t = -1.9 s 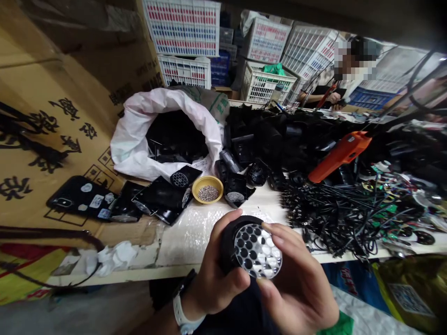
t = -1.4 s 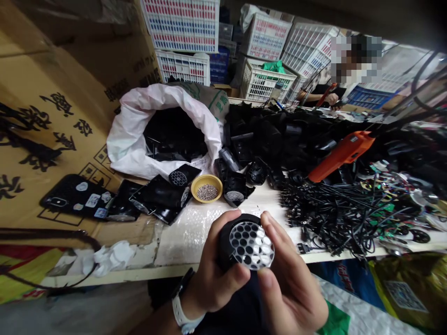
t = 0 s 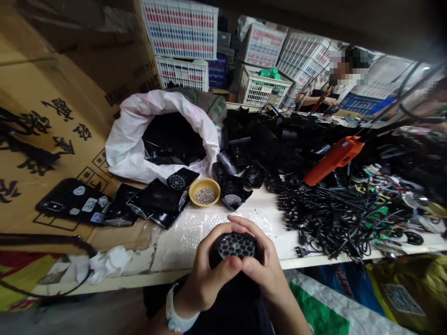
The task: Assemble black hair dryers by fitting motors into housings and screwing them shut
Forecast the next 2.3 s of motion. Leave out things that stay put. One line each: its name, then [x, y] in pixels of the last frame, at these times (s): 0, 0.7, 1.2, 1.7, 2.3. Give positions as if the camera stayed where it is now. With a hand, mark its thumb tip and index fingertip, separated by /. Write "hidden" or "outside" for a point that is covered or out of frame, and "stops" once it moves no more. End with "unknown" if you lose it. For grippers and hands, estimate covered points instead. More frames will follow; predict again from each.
black housing half with honeycomb lens: [236, 251] [213, 187] stops
clear plastic film: hidden hidden [253, 222] [214, 231] [144, 220]

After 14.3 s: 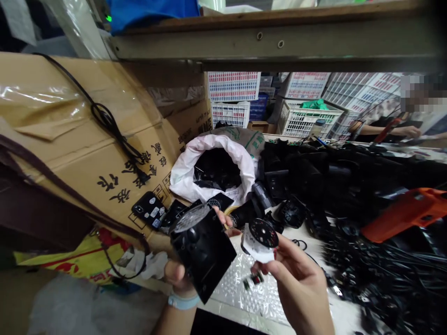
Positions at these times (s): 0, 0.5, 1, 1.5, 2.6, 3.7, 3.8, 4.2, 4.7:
black housing half with clear lens: [203, 249] [212, 247] [205, 267] [209, 260] [220, 234] [231, 246] stops
motor assembly with circuit board and power cord: [260, 240] [226, 254] [222, 275] [228, 268] [221, 240] [233, 252] [231, 251] [231, 256] [228, 254]
left hand: [177, 271]/[211, 212] [202, 264]/[225, 220] outside/[214, 221] [224, 317]/[227, 220] [211, 228]/[202, 202] [227, 245]/[222, 212] [225, 249]/[220, 212] [229, 274]/[216, 212] [230, 268]/[213, 212]
right hand: [263, 262]/[268, 233] [230, 280]/[239, 239] [222, 304]/[233, 266] [231, 296]/[242, 254] [251, 278]/[248, 283] [251, 280]/[228, 273] [252, 280]/[227, 268] [258, 287]/[238, 261] [260, 278]/[257, 261]

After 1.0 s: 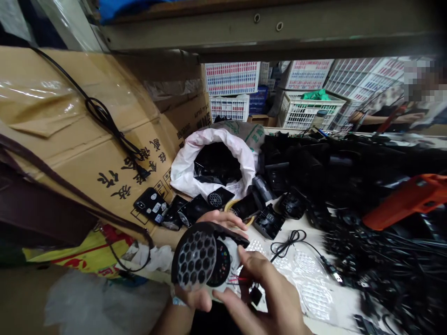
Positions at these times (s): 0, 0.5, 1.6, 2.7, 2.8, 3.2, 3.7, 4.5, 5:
black housing half with clear lens: [206, 256] [210, 249] [221, 226] [232, 237] [230, 236] [232, 238] [230, 235] [223, 227] [223, 227]
motor assembly with circuit board and power cord: [223, 263] [229, 257] [222, 232] [234, 243] [232, 241] [232, 247] [230, 244] [227, 235] [227, 235]
left hand: [204, 324]/[214, 212] [225, 302]/[227, 211] [211, 220]/[203, 195] [228, 236]/[223, 205] [226, 239]/[221, 205] [230, 263]/[216, 205] [231, 257]/[213, 205] [232, 242]/[202, 203] [235, 242]/[197, 206]
right hand: [223, 291]/[234, 254] [232, 284]/[243, 243] [252, 267]/[249, 271] [252, 268]/[230, 263] [253, 268]/[229, 257] [259, 275]/[239, 251] [261, 266]/[258, 250] [255, 246]/[248, 250] [252, 246]/[247, 255]

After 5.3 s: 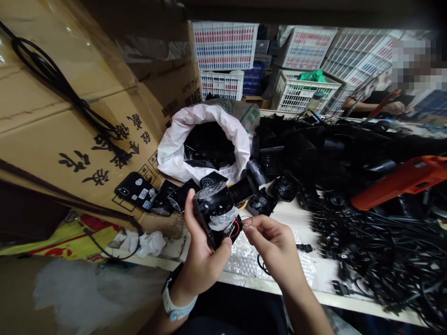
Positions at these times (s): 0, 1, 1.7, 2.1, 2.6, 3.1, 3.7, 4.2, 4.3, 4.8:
black housing half with clear lens: [217, 215] [198, 227] [181, 231] [192, 228] [200, 229] [217, 228] [223, 237] [225, 248] [225, 249] [229, 246]
motor assembly with circuit board and power cord: [223, 222] [203, 230] [183, 234] [194, 231] [202, 232] [219, 231] hidden hidden hidden hidden
black housing cover half: [284, 188] [284, 188] [284, 188] [284, 188] [285, 189] [326, 261] [244, 236] [251, 248] stops
left hand: [232, 231]/[188, 192] [189, 240]/[208, 215] [172, 238]/[195, 224] [182, 233]/[202, 221] [191, 233]/[212, 221] [209, 234]/[227, 224] unknown
right hand: [243, 225]/[242, 233] [235, 251]/[218, 235] [238, 203]/[237, 172] [245, 196]/[247, 174] [276, 191]/[280, 188] [313, 195]/[307, 218] [229, 248]/[244, 201] [235, 273]/[252, 207] [235, 273]/[251, 207] [240, 259]/[249, 210]

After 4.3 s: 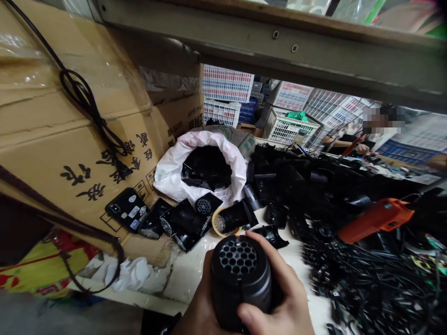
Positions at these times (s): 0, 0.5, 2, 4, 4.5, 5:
black housing half with honeycomb lens: [235, 217] [235, 217] [235, 217] [278, 208] [272, 209] [272, 209]
black housing half with clear lens: [225, 282] [229, 279] outside hidden hidden [207, 296]
black housing cover half: [253, 283] [251, 279] hidden hidden hidden [210, 292]
left hand: [211, 261]/[223, 244] [230, 264]/[246, 248] unknown
right hand: [236, 311]/[251, 236] [240, 295]/[248, 238] outside [278, 217]/[279, 214] [239, 218]/[236, 216] [220, 224]/[224, 225]

